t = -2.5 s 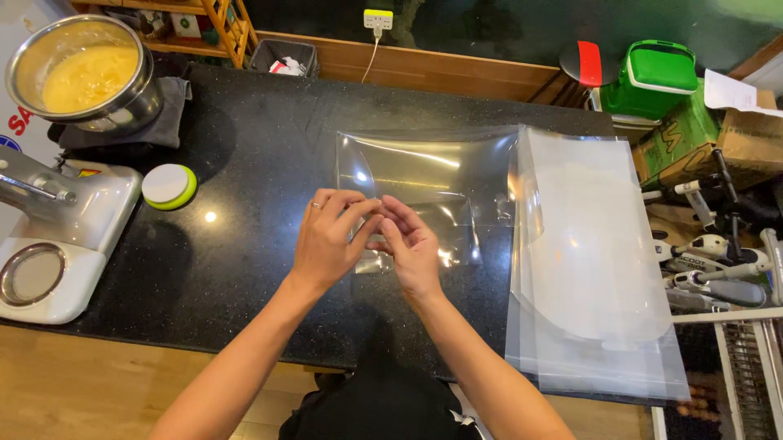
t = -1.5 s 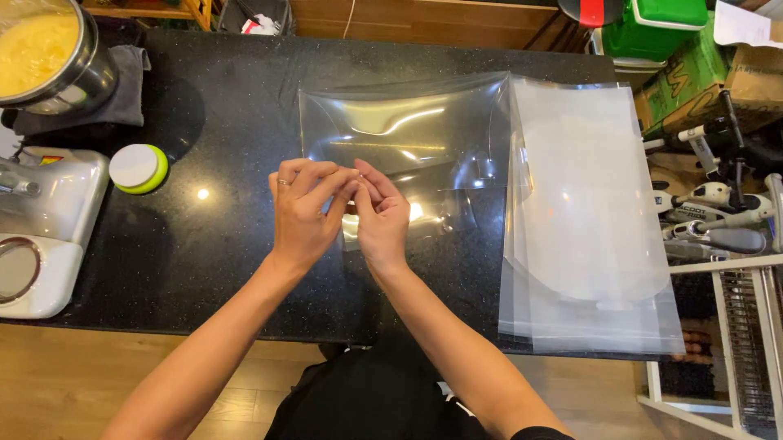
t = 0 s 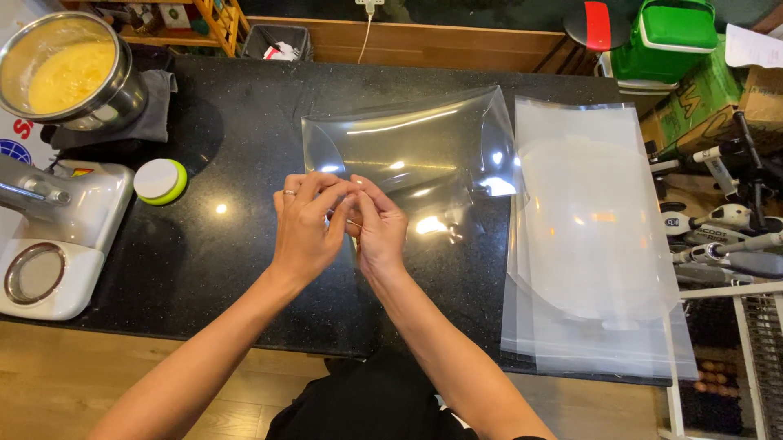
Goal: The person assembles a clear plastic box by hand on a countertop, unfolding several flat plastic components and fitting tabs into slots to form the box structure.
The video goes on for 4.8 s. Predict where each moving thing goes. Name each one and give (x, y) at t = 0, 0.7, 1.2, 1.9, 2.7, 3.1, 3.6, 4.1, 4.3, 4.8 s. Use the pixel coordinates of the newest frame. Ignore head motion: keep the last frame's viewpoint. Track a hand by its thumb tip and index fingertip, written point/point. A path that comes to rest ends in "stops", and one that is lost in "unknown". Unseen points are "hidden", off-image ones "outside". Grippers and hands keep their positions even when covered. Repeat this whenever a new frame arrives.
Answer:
clear plastic box sheet: (414, 177) (410, 176) (412, 178) (412, 186) (413, 192) (412, 191) (417, 191) (417, 194) (419, 195) (418, 185)
left hand: (353, 201)/(355, 192) (351, 206)/(351, 183) (350, 206)/(349, 193) (344, 215)/(351, 194) (337, 208)/(343, 195) (336, 211)/(343, 197) (341, 218)/(348, 193) (349, 224)/(362, 207) (355, 233)/(360, 220) (346, 203)/(351, 196)
right hand: (361, 191)/(356, 180) (362, 199)/(352, 178) (362, 193)/(354, 185) (354, 196)/(348, 185) (353, 195)/(350, 192) (351, 196)/(345, 194) (360, 210)/(353, 190) (367, 215)/(363, 205) (371, 218)/(363, 219) (369, 200)/(349, 205)

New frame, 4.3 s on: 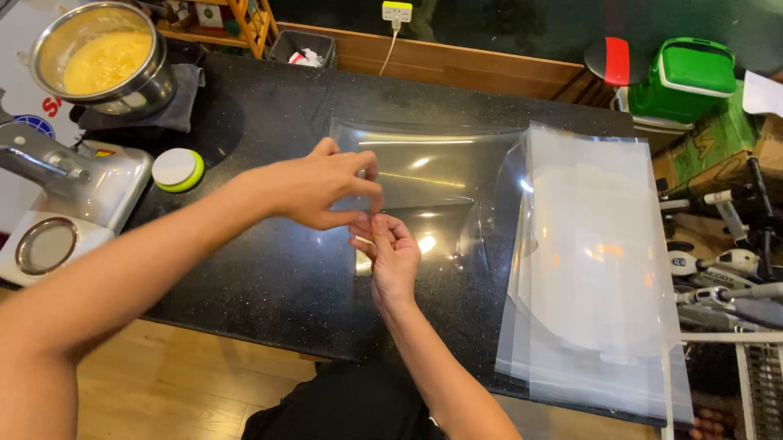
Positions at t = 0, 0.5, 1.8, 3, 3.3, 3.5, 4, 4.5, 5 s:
clear plastic box sheet: (426, 199) (426, 191) (396, 181) (362, 184) (356, 177) (359, 174) (367, 182) stops
left hand: (361, 228)/(367, 216) (356, 199)/(361, 193) (330, 182)/(284, 164) (276, 255)/(261, 217) (350, 251)/(348, 229) (353, 246)/(353, 233) (289, 210)/(292, 217) (293, 170)/(277, 174) (298, 145)/(284, 151)
right hand: (378, 217)/(370, 218) (377, 200)/(358, 204) (488, 154)/(512, 156) (438, 262)/(458, 221) (399, 254)/(396, 225) (402, 250)/(395, 230) (443, 223)/(455, 219) (442, 168)/(450, 180) (438, 147)/(446, 160)

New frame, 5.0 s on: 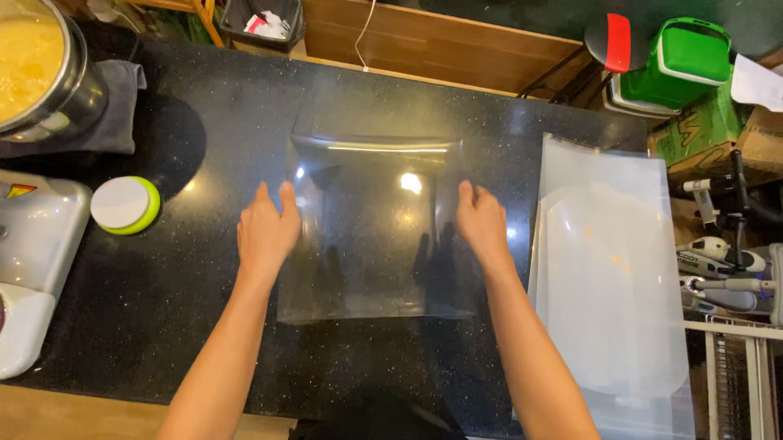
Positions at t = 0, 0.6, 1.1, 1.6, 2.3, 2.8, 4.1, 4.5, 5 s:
clear plastic box sheet: (377, 227) (380, 228) (381, 227) (380, 232) (379, 243) (392, 250) (383, 219) (388, 213) (392, 200)
left hand: (287, 187)/(266, 187) (350, 133)/(339, 115) (392, 131)/(386, 130) (356, 137)/(351, 136) (291, 129)/(304, 147) (282, 140)/(312, 161) (328, 318)/(304, 283) (318, 306)/(313, 299) (300, 277)/(305, 270)
right hand: (464, 185)/(468, 195) (442, 128)/(457, 102) (420, 135)/(429, 138) (436, 136)/(441, 143) (469, 133)/(447, 147) (483, 136)/(464, 165) (465, 305)/(467, 274) (456, 300)/(461, 290) (474, 277)/(468, 269)

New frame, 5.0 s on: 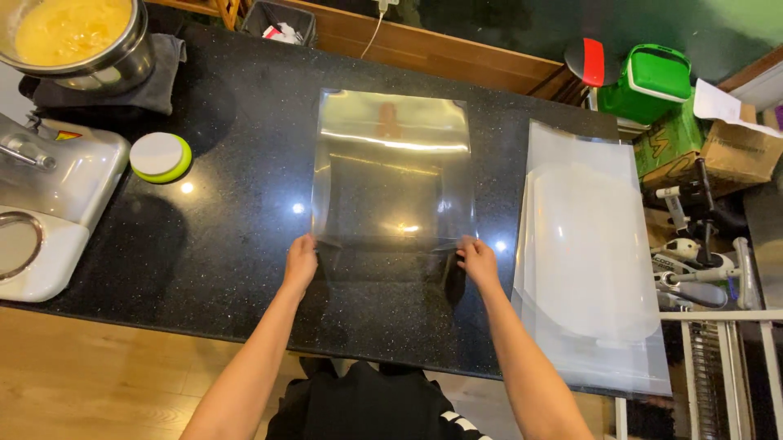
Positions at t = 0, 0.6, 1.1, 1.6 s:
clear plastic box sheet: (393, 174) (381, 197) (171, 259) outside
left hand: (309, 237)/(312, 236) (293, 244)/(305, 265) (151, 389)/(189, 384) outside
right hand: (465, 243)/(460, 239) (458, 240)/(442, 244) (302, 239)/(290, 238) outside

